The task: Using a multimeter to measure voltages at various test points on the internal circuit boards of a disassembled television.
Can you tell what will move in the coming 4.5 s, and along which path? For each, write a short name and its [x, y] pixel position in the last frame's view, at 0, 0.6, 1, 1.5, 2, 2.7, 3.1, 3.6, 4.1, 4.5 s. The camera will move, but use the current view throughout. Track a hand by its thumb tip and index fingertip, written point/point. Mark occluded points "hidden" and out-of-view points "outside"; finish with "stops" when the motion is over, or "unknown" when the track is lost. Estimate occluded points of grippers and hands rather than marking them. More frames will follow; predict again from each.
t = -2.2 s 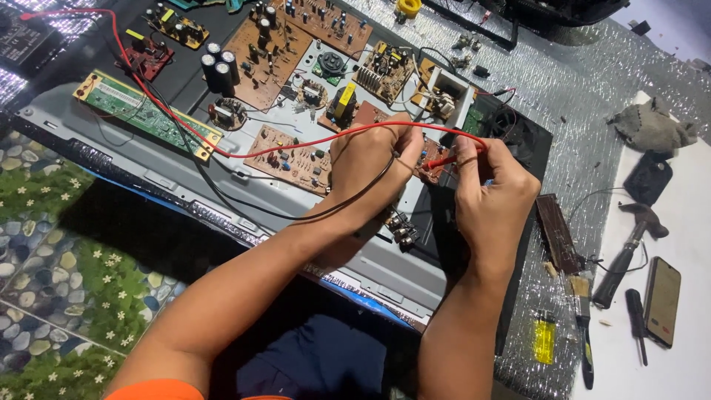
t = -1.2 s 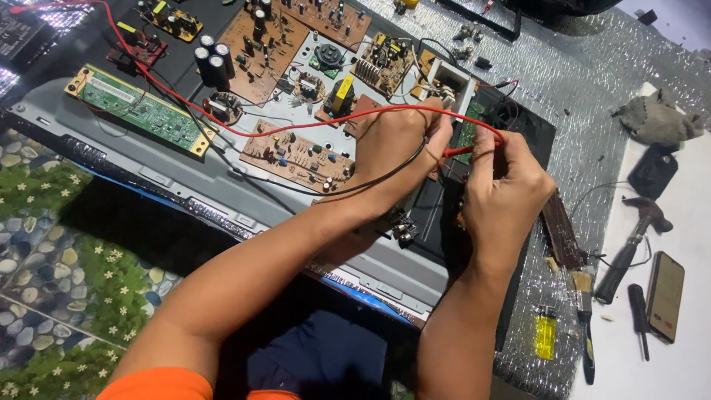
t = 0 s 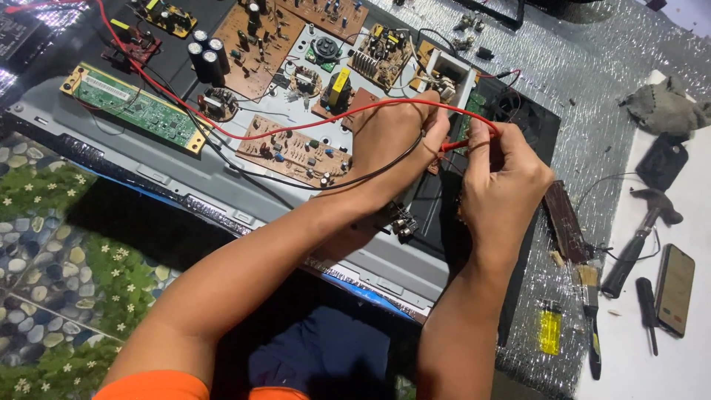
black multimeter probe: [424, 130] [424, 128] [423, 123] [421, 127] [421, 128] [415, 114] [428, 118] stops
left hand: [440, 110]/[427, 136] [438, 105]/[426, 135] [438, 101]/[421, 128] [436, 104]/[418, 130] [435, 104]/[417, 131] [434, 92]/[424, 104] [438, 98]/[427, 105] stops
right hand: [482, 117]/[473, 137] [481, 116]/[472, 135] [481, 116]/[469, 133] [473, 118]/[462, 134] [474, 118]/[463, 134] [477, 126]/[473, 126] [477, 128]/[471, 125] [470, 131]/[468, 124] stops

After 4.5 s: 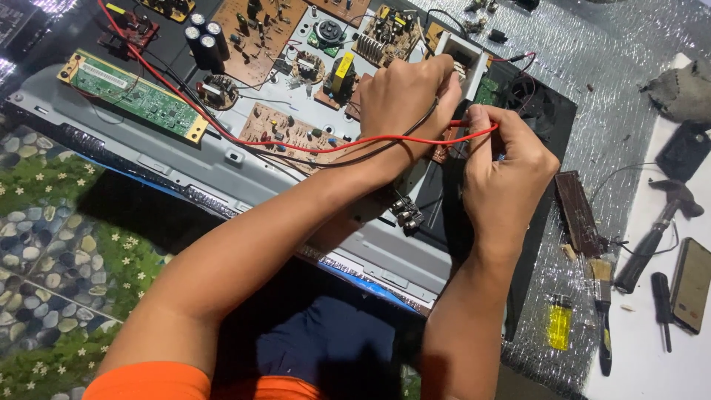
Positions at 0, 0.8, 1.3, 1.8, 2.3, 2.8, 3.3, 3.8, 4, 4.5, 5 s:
red multimeter probe: [463, 123] [461, 121] [459, 121] [458, 121] [459, 122] [457, 123] [455, 119] [452, 121] stops
black multimeter probe: [438, 98] [435, 96] [433, 95] [431, 95] [432, 96] [432, 97] [423, 87] stops
left hand: [448, 77]/[437, 90] [444, 76]/[432, 88] [445, 74]/[431, 89] [443, 74]/[429, 89] [443, 75]/[432, 88] [444, 75]/[430, 92] [434, 68]/[422, 81] [436, 67]/[423, 80] [433, 69]/[423, 80] [438, 73]/[431, 82] [438, 72]/[426, 82]
right hand: [480, 115]/[478, 110] [476, 113]/[474, 108] [475, 113]/[473, 108] [475, 114]/[471, 108] [476, 116]/[472, 109] [475, 116]/[473, 111] [474, 113]/[472, 108] [468, 114]/[466, 109] stops

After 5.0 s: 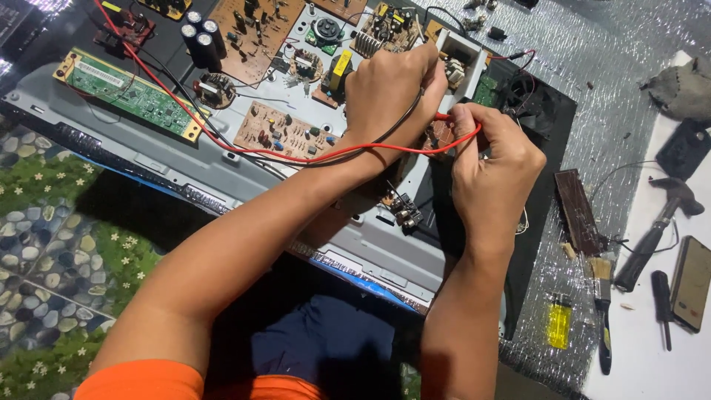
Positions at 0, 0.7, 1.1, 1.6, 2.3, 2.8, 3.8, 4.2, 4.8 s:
black multimeter probe: [423, 88] [424, 88] [422, 87] [418, 88] [412, 83] [414, 85] [409, 82] [403, 81] [401, 82]
left hand: [437, 68]/[426, 79] [437, 68]/[428, 82] [436, 67]/[429, 78] [431, 67]/[423, 79] [427, 62]/[419, 73] [428, 64]/[421, 75] [423, 61]/[414, 77] [417, 57]/[407, 75] [416, 58]/[403, 80]

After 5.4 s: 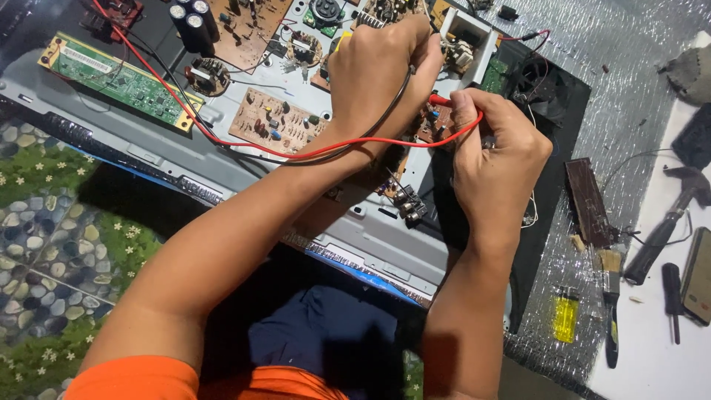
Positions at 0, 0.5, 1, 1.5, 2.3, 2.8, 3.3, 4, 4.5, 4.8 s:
red multimeter probe: [447, 102] [446, 104] [445, 104] [441, 105] [440, 105] [436, 105] [434, 106] stops
black multimeter probe: [412, 67] [411, 71] [408, 69] [406, 70] [400, 68] [400, 71] stops
left hand: [430, 40]/[417, 63] [428, 45]/[414, 66] [424, 45]/[414, 60] [423, 46]/[409, 66] [420, 42]/[405, 56] [417, 46]/[401, 69] [416, 47]/[401, 64] stops
right hand: [461, 97]/[461, 95] [460, 99]/[459, 96] [461, 101]/[462, 96] [456, 102]/[456, 99] [456, 101]/[456, 98] [451, 103]/[452, 98] [450, 105]/[451, 99] stops

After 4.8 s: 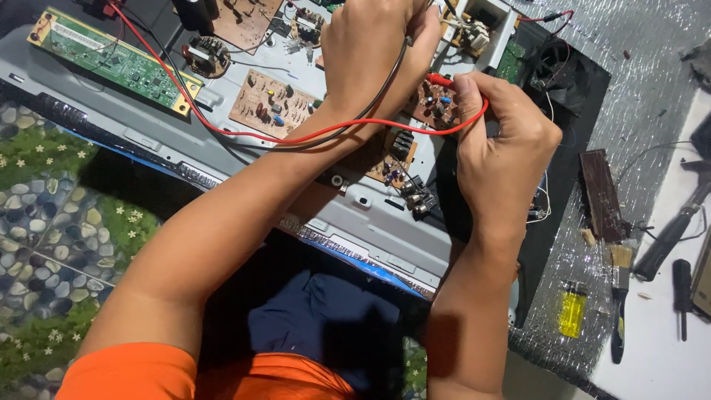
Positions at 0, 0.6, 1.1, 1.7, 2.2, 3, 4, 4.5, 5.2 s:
red multimeter probe: [448, 82] [446, 83] [445, 85] [445, 85] [445, 85] [436, 80] [426, 93] stops
black multimeter probe: [409, 39] [405, 32] [406, 27] [402, 28] [406, 28] [395, 27] [370, 37] [379, 38] [381, 45]
left hand: [429, 13]/[412, 34] [426, 6]/[413, 30] [432, 6]/[411, 38] [428, 10]/[406, 44] [426, 6]/[406, 32] [419, 5]/[391, 48] [396, 11]/[367, 56] [408, 11]/[377, 57] [407, 16]/[378, 63]
right hand: [465, 81]/[466, 74] [465, 82]/[465, 77] [464, 84]/[465, 79] [463, 84]/[465, 77] [461, 87]/[464, 78] [450, 85]/[443, 86] [439, 100]/[432, 100] [439, 98]/[433, 98] [442, 97]/[433, 95]

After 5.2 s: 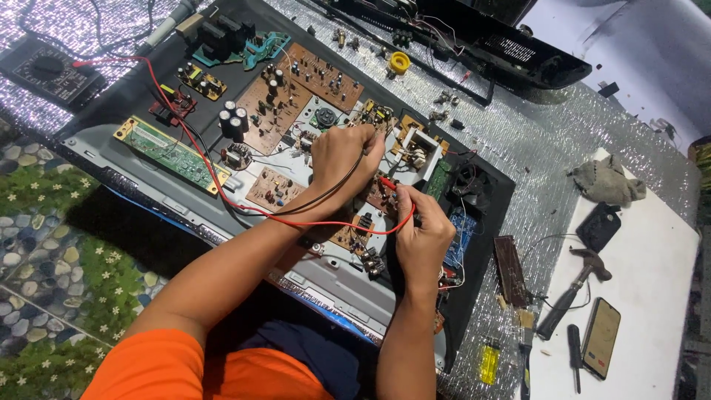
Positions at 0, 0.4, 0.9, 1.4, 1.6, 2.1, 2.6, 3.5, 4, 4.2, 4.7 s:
black multimeter probe: [364, 150] [364, 150] [360, 152] [362, 152] [362, 153] [359, 156] [359, 156] [359, 159] stops
left hand: [382, 136]/[362, 160] [382, 136]/[360, 160] [378, 134]/[357, 162] [380, 133]/[358, 162] [380, 138]/[359, 163] [376, 138]/[356, 166] [373, 141]/[357, 167] stops

